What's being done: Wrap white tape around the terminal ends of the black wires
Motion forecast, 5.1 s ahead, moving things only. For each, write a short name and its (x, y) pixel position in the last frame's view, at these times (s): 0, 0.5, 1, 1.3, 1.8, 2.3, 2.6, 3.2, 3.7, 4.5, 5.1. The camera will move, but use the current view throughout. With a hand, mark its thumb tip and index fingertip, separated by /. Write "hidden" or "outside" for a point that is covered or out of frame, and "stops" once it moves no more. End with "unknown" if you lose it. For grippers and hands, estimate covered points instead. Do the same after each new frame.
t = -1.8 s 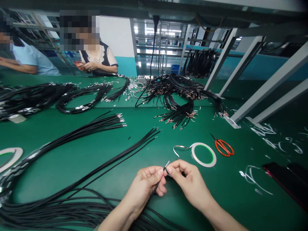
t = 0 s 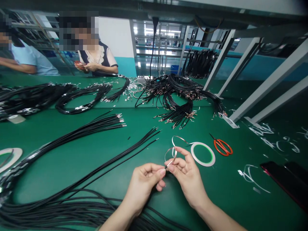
black wire with metal terminal: (165, 169) (167, 171) (168, 175) hidden hidden hidden hidden hidden hidden hidden hidden
black wire with metal terminal: (126, 160) (126, 160) (126, 160) (108, 176) (110, 194) (111, 193) (111, 192) (112, 191) (112, 191) (104, 199) (106, 200)
curled white tape strip: (172, 155) (174, 152) (171, 151) (180, 148) (179, 149) (172, 155) (175, 153) (173, 156) (178, 157) (164, 170) (166, 163)
left hand: (167, 170)/(166, 172) (170, 174)/(170, 178) (163, 181)/(165, 179) (139, 155)/(141, 154) (159, 167)/(162, 171) (162, 170)/(164, 172) (163, 171)/(164, 172) (162, 172)/(166, 173) (166, 176)/(170, 176) (164, 169)/(164, 172) (165, 171)/(165, 176)
right hand: (170, 164)/(176, 149) (174, 161)/(177, 147) (176, 157)/(172, 148) (180, 155)/(183, 143) (178, 164)/(186, 145) (170, 166)/(177, 148) (174, 163)/(179, 148) (170, 166)/(175, 149) (184, 159)/(180, 148) (168, 178)/(160, 164) (174, 176)/(171, 154)

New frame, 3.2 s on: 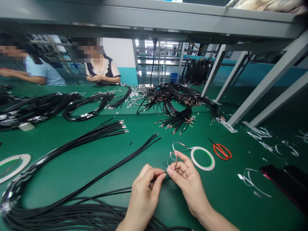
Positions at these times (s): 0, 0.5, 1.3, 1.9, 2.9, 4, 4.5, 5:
black wire with metal terminal: (118, 190) (118, 190) (112, 197) (113, 198) (113, 194) (121, 195) (124, 190) (126, 189)
curled white tape strip: (173, 159) (178, 160) (165, 173) (167, 166) (164, 175) (170, 165) (171, 170) (171, 170)
left hand: (164, 175)/(167, 176) (167, 179)/(171, 179) (165, 172)/(166, 174) (166, 173)/(166, 178) (163, 174)/(165, 175) (163, 176)/(167, 166) (164, 180)/(168, 168) (164, 182)/(173, 173)
right hand: (171, 169)/(176, 153) (183, 162)/(180, 152) (169, 180)/(162, 167) (175, 179)/(172, 157) (168, 172)/(166, 175) (178, 169)/(176, 166) (174, 171)/(173, 176) (174, 171)/(175, 178)

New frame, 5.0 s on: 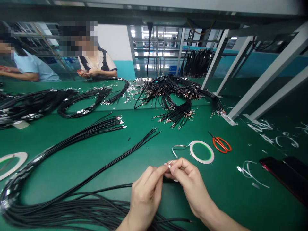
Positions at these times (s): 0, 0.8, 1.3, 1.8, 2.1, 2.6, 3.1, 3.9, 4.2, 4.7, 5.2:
black wire with metal terminal: (120, 186) (121, 187) (120, 188) (119, 188) (120, 188) (120, 188) (118, 193) (115, 190) (116, 192) (115, 195) (113, 196)
curled white tape strip: (169, 166) (169, 164) (169, 165) (168, 165) (169, 165) (169, 165) (166, 163) (164, 163) stops
left hand: (161, 177)/(170, 168) (161, 175)/(169, 165) (162, 174)/(168, 164) (161, 174)/(167, 164) (162, 175)/(167, 165) (161, 175)/(168, 164) (164, 167)/(166, 164) (162, 165)/(163, 161) (159, 165)/(163, 166) (160, 164)/(161, 170) (161, 162)/(163, 162)
right hand: (171, 166)/(173, 173) (170, 167)/(172, 173) (169, 168)/(172, 173) (169, 168)/(171, 173) (169, 167)/(172, 172) (169, 167)/(172, 173) (167, 166)/(168, 171) (166, 167)/(164, 170) stops

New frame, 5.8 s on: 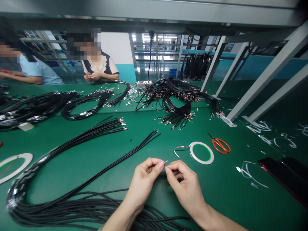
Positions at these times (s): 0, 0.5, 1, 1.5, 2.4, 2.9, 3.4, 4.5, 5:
curled white tape strip: (166, 166) (166, 163) (165, 163) (165, 162) (169, 155) (169, 163) (167, 165) stops
left hand: (165, 163)/(166, 165) (164, 165)/(165, 162) (163, 165)/(164, 166) (163, 164)/(162, 161) (168, 168)/(167, 170) (164, 168)/(167, 165) (162, 171)/(163, 165) (163, 171)/(168, 163) (166, 168)/(166, 164)
right hand: (168, 170)/(166, 173) (168, 169)/(167, 173) (168, 167)/(167, 171) (169, 169)/(168, 172) (166, 164)/(170, 156) (174, 165)/(172, 165) (169, 171)/(168, 174) (168, 168)/(168, 173) (167, 167)/(167, 171)

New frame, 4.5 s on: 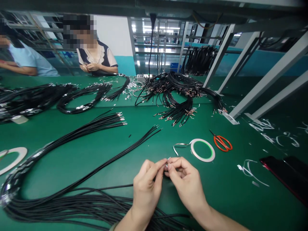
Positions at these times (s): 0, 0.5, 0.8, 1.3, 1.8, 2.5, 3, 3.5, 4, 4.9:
black wire with metal terminal: (120, 186) (120, 190) (116, 191) (115, 192) (112, 191) (111, 191) (111, 191) (110, 191) (109, 192) (105, 194)
left hand: (163, 169)/(168, 160) (166, 165)/(166, 162) (167, 163)/(165, 161) (163, 160)/(162, 162) (162, 158)/(163, 163) (165, 162)/(161, 160) (164, 162)/(162, 162) (164, 162)/(164, 166) (164, 162)/(164, 166) (162, 162)/(164, 170)
right hand: (169, 166)/(168, 170) (168, 165)/(167, 169) (167, 165)/(166, 169) (164, 166)/(162, 170) (164, 166)/(162, 170) (165, 163)/(165, 167) (166, 162)/(165, 167) (166, 163)/(165, 167) (166, 162)/(164, 167) (165, 160)/(163, 164)

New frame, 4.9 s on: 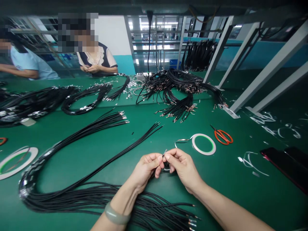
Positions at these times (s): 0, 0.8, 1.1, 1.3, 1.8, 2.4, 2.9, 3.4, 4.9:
black wire with metal terminal: (113, 185) (122, 186) (121, 187) (119, 187) (120, 187) hidden hidden hidden hidden
black wire with metal terminal: hidden hidden hidden hidden hidden (118, 157) (118, 176) (124, 185) (121, 185)
curled white tape strip: (166, 162) (173, 157) (172, 156) (170, 154) (173, 153) (174, 149) (177, 145) (174, 152) (169, 152)
left hand: (164, 156)/(166, 163) (168, 161)/(171, 161) (167, 159)/(168, 159) (166, 158)/(166, 157) (177, 179)/(179, 182) (148, 137)/(149, 136) (159, 158)/(160, 162) (167, 159)/(168, 160) (94, 169)/(101, 167)
right hand: (167, 154)/(165, 158) (172, 149)/(173, 148) (169, 155)/(171, 147) (167, 161)/(169, 148) (175, 147)/(173, 144) (172, 147)/(174, 143) (180, 143)/(184, 136) (174, 151)/(179, 141) (166, 147)/(171, 141)

